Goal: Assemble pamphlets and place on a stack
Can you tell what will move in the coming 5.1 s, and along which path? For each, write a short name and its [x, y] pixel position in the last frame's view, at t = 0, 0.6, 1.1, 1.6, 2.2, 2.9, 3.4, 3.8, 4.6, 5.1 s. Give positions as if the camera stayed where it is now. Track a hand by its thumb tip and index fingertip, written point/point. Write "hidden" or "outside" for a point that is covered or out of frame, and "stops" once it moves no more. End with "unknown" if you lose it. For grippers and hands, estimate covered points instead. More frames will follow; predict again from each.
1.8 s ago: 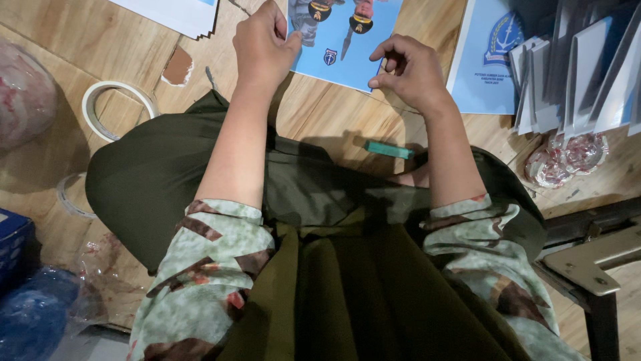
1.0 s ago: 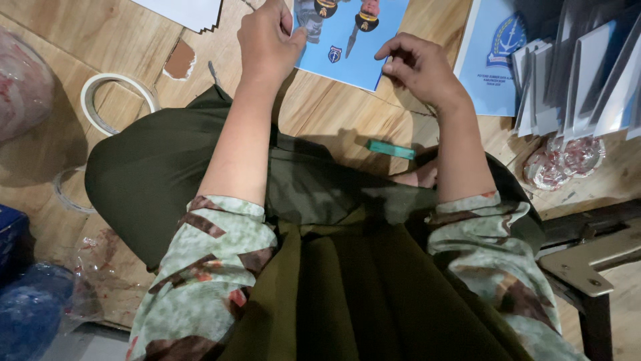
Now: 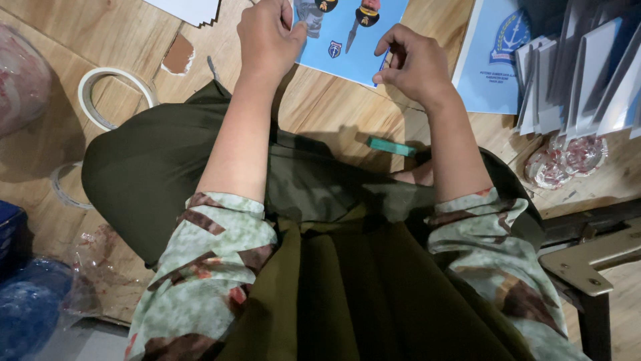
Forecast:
blue DATABASE pamphlet cover: [349, 32] [350, 30] [349, 32] [350, 32] [345, 14] outside outside outside outside outside
green lighter: [392, 147] [392, 147] [392, 147] [392, 147] [392, 147] [392, 147] [392, 147] [385, 141] [377, 138] [373, 136]
left hand: [303, 28]/[289, 34] [310, 27]/[281, 34] [310, 33]/[283, 35] [308, 32]/[288, 20] [340, 42]/outside [342, 51]/[344, 3] [349, 38]/outside [336, 54]/[351, 8] [343, 52]/[346, 9] [361, 75]/outside
right hand: [375, 87]/[383, 62] [378, 87]/[386, 62] [376, 88]/[385, 62] [377, 88]/[385, 62] [379, 82]/[433, 19] outside outside [392, 147]/[387, 135] outside [384, 133]/[375, 125]

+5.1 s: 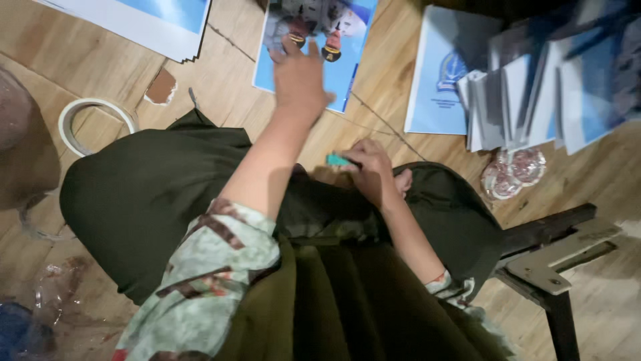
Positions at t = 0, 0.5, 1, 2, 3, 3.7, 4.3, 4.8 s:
blue DATABASE pamphlet cover: [317, 35] [328, 93] [376, 190] outside outside outside [474, 211] [513, 263]
left hand: [329, 107]/[309, 42] [334, 143]/[325, 91] [393, 167]/[398, 156] outside outside outside [381, 182]/[397, 150] [451, 311]/[464, 277]
right hand: [352, 157]/[343, 150] [389, 117]/[399, 105] [474, 164]/[479, 149] outside outside outside [472, 251]/[497, 225] [463, 284]/[491, 268]

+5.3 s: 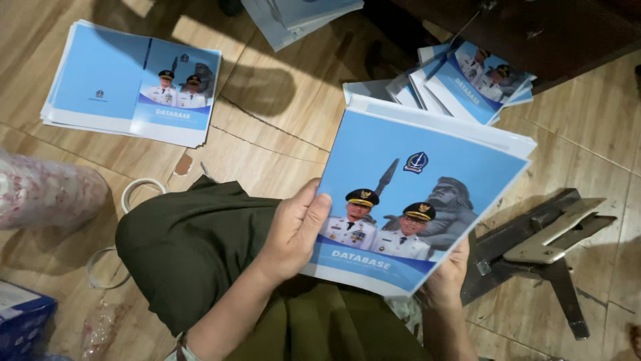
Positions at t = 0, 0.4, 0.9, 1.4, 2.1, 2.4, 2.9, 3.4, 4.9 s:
blue DATABASE pamphlet cover: [411, 199] [417, 206] [424, 208] [396, 225] [392, 233] [397, 233] [369, 215] [375, 129] [462, 76]
blue DATABASE pamphlet cover: [136, 83] [136, 83] [136, 83] [136, 83] [136, 83] [136, 83] [136, 83] [136, 83] [265, 137]
light blue booklet with crest: [436, 122] [449, 127] [454, 132] [415, 154] [417, 165] [421, 168] [386, 156] hidden hidden
left hand: [325, 200]/[343, 196] [331, 209]/[346, 210] [335, 216]/[349, 210] [339, 215]/[327, 159] [342, 214]/[336, 179] [342, 211]/[338, 181] [351, 206]/[340, 191] [310, 138]/[283, 116] [255, 141]/[236, 118]
right hand: [426, 250]/[447, 218] [443, 247]/[453, 228] [463, 248]/[446, 231] [437, 255]/[432, 235] [444, 268]/[439, 238] [451, 265]/[453, 235] [428, 239]/[430, 203] [409, 198]/[417, 192] [351, 160]/[380, 152]

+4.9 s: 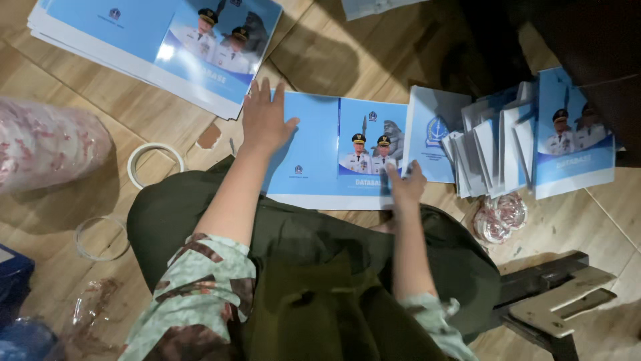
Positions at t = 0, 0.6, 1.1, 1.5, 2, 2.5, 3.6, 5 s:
blue DATABASE pamphlet cover: [335, 150] [367, 131] [291, 176] [292, 185] [319, 203] [330, 204] [341, 201] [346, 182]
left hand: [301, 128]/[285, 93] [356, 143]/[356, 122] [357, 156]/[340, 158] [348, 156]/[331, 154] [353, 172]/[339, 180] [363, 174]/[344, 178] [356, 164]/[344, 168] [353, 150]/[335, 148]
right hand: [390, 169]/[421, 167] [478, 147]/[503, 130] [347, 172]/[350, 166] [352, 183]/[360, 158] [379, 183]/[390, 171] [384, 173]/[389, 167] [386, 178]/[383, 156] [383, 177]/[388, 169]

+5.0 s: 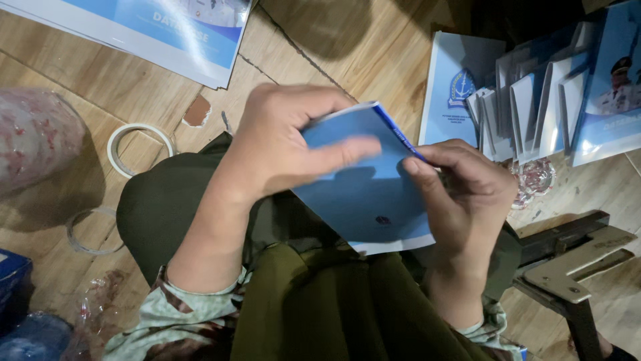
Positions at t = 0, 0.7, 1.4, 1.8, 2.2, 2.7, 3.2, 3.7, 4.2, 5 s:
blue DATABASE pamphlet cover: [369, 183] [371, 178] [376, 177] [369, 185] [374, 179] [370, 162] [363, 172] [368, 151] [325, 79] [325, 92]
left hand: [378, 141]/[353, 136] [376, 149]/[340, 161] [380, 153]/[331, 156] [382, 160]/[335, 161] [375, 150]/[340, 157] [367, 150]/[340, 141] [372, 149]/[341, 144] [378, 136]/[369, 129] [311, 98]/[305, 63] [304, 97]/[271, 95]
right hand: [411, 165]/[417, 154] [410, 173]/[423, 180] [412, 158]/[419, 153] [411, 147]/[409, 141] [436, 151]/[415, 127] [408, 172]/[412, 175] [408, 152]/[414, 148] [404, 132]/[410, 131] [380, 117]/[381, 113] [352, 138]/[358, 127]

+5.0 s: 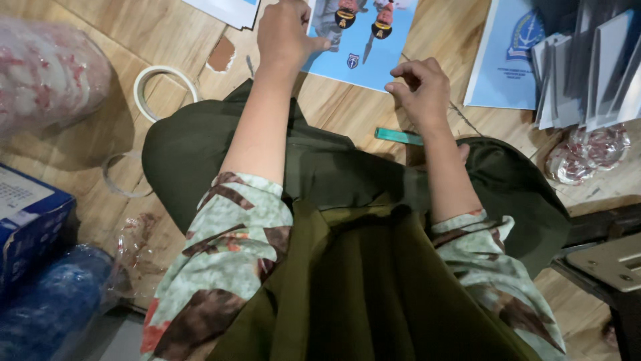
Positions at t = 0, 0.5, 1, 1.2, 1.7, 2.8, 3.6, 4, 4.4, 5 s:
blue DATABASE pamphlet cover: [361, 35] [361, 38] [362, 37] [361, 26] [362, 21] [360, 2] outside [362, 4] [363, 5] [371, 8]
green lighter: [399, 136] [399, 136] [399, 136] [399, 136] [399, 136] [399, 136] [395, 67] outside [398, 76] [387, 156]
left hand: [337, 41]/[300, 36] [337, 47]/[303, 40] [335, 46]/[303, 39] [334, 43]/[304, 40] [358, 53]/[365, 5] [359, 53]/[381, 23] [356, 64]/[378, 21] [360, 62]/[377, 30] [356, 65]/[381, 20] [331, 40]/[307, 23]
right hand: [387, 91]/[395, 79] [388, 94]/[396, 81] [389, 94]/[396, 80] [388, 93]/[396, 81] [389, 93]/[410, 85] outside [397, 75]/[404, 55] outside [406, 86]/[407, 72] [403, 86]/[407, 74]

